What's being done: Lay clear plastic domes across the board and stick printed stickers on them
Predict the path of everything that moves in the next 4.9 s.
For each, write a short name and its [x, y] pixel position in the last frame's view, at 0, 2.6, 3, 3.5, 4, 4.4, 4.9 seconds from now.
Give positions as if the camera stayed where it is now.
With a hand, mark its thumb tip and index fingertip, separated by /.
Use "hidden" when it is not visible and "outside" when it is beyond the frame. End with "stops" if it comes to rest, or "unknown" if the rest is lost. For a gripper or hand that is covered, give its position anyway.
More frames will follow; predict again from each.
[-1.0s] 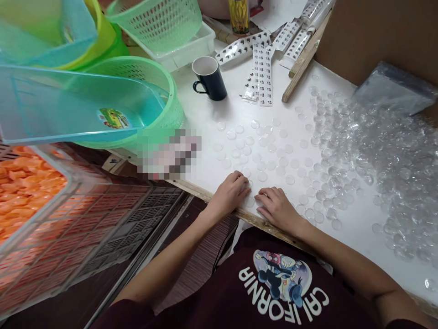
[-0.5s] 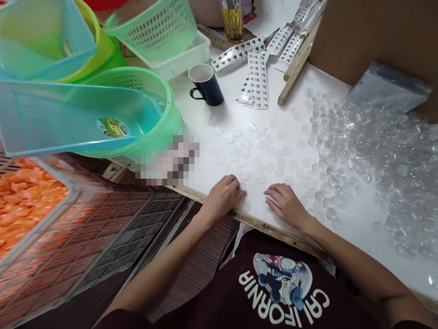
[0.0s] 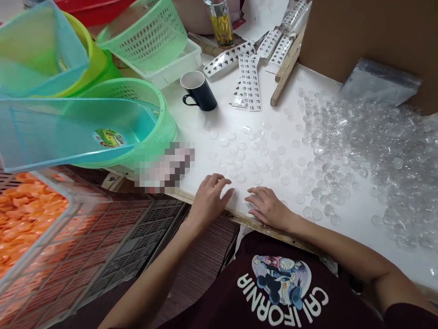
bunch of clear plastic domes: [249, 161] [249, 161] [249, 161] [249, 161] [248, 162] [247, 151] [244, 149]
left hand: [233, 188]/[234, 187] [264, 200]/[266, 196] [271, 213]/[271, 210] [259, 201]/[264, 199] [243, 178]/[238, 152] [236, 151]/[236, 132] [261, 183]/[253, 152]
right hand: [250, 210]/[245, 202] [284, 205]/[284, 207] [277, 221]/[275, 214] [284, 215]/[281, 212] [247, 209]/[240, 190] [228, 183]/[227, 165] [267, 181]/[275, 154]

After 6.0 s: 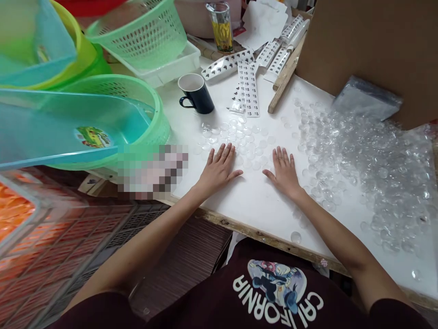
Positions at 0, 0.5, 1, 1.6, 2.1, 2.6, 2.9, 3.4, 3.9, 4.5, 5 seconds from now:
handful of clear plastic domes: hidden [317, 166] [312, 189] [299, 193] [298, 197] [298, 197] [298, 197] [298, 197] [298, 197] [297, 195] [289, 206]
left hand: [243, 173]/[237, 146] [280, 188]/[279, 159] [285, 195]/[286, 170] [278, 180]/[278, 169] [262, 167]/[268, 163] [267, 149]/[274, 144] [267, 145]/[272, 145] [238, 188]/[245, 183] [227, 180]/[234, 174] [255, 201]/[268, 190] [251, 197]/[258, 183]
right hand: [263, 170]/[272, 148] [299, 158]/[306, 143] [304, 180]/[304, 166] [291, 168]/[285, 163] [282, 152]/[275, 145] [287, 147]/[284, 139] [283, 160]/[279, 161] [284, 162]/[281, 164] [278, 154]/[273, 153] [289, 183]/[283, 178] [296, 171]/[291, 164]

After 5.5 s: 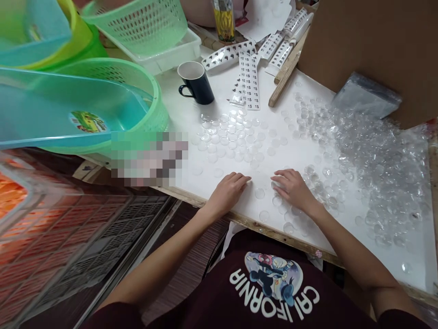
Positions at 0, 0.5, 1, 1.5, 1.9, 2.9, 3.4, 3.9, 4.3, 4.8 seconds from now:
left hand: [245, 183]/[251, 181] [258, 196]/[264, 193] [222, 173]/[229, 168] [258, 189]/[263, 188] [246, 184]/[252, 181] [241, 196]/[246, 194] [229, 191]/[234, 185] [234, 188]/[239, 185] [256, 191]/[261, 190] [261, 189]/[269, 183]
right hand: [276, 184]/[271, 180] [276, 183]/[272, 178] [274, 186]/[270, 178] [272, 194]/[267, 187] [275, 188]/[269, 186] [264, 208]/[259, 203] [268, 205]/[260, 198] [268, 201]/[262, 199] [284, 179]/[279, 171] [278, 183]/[274, 177]

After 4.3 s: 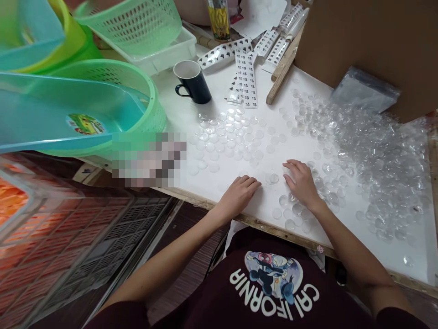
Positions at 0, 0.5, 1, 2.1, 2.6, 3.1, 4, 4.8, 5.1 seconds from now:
left hand: [256, 188]/[261, 188] [261, 187]/[269, 181] [256, 188]/[259, 185] [229, 196]/[243, 199] [263, 203]/[268, 200] [263, 200]/[261, 199] [274, 211]/[278, 208] [255, 200]/[261, 198] [250, 204]/[255, 195]
right hand: [284, 175]/[279, 168] [278, 180]/[273, 174] [271, 189]/[267, 187] [280, 201]/[274, 197] [280, 191]/[275, 188] [287, 203]/[282, 204] [288, 216]/[286, 212] [280, 202]/[275, 196] [263, 194]/[272, 168]

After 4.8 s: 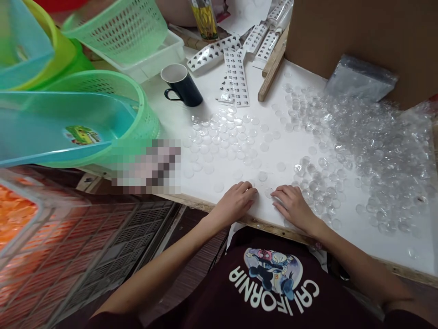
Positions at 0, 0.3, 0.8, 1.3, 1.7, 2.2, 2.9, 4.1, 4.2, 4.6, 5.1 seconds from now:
handful of clear plastic domes: [264, 183] [270, 180] [239, 177] [231, 183] [231, 183] [231, 183] hidden hidden hidden hidden hidden
left hand: [251, 200]/[257, 197] [246, 204]/[250, 194] [220, 186]/[222, 178] [218, 196]/[216, 192] [229, 169]/[228, 162] [233, 166]/[229, 160] [265, 181]/[270, 166] [258, 189]/[263, 182] [256, 192]/[260, 182] [256, 194]/[259, 190] [255, 196]/[258, 190]
right hand: [276, 201]/[271, 195] [259, 193]/[267, 166] [227, 197]/[233, 167] [261, 193]/[258, 178] [276, 186]/[272, 177] [280, 187]/[276, 179] [281, 185]/[275, 180] [276, 174]/[266, 168] [274, 172]/[266, 170] [278, 175]/[274, 168] [277, 178]/[272, 179]

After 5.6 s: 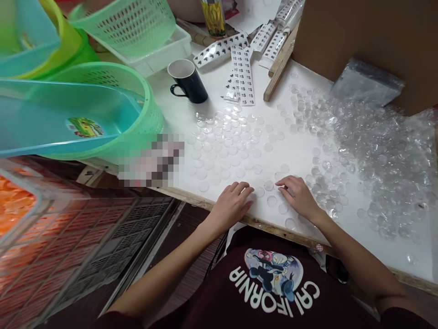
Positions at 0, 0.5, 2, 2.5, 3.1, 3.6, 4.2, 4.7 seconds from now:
left hand: [249, 200]/[253, 193] [268, 209]/[269, 207] [274, 113]/[283, 111] [268, 111]/[274, 110] [277, 112]/[282, 111] [283, 135]/[291, 125] [285, 151]/[290, 133] [275, 144]/[277, 128]
right hand: [281, 188]/[276, 188] [277, 179]/[272, 178] [285, 142]/[281, 142] [284, 122]/[282, 124] [293, 128]/[288, 126] [297, 136]/[293, 133] [291, 145]/[291, 149] [290, 127]/[289, 123]

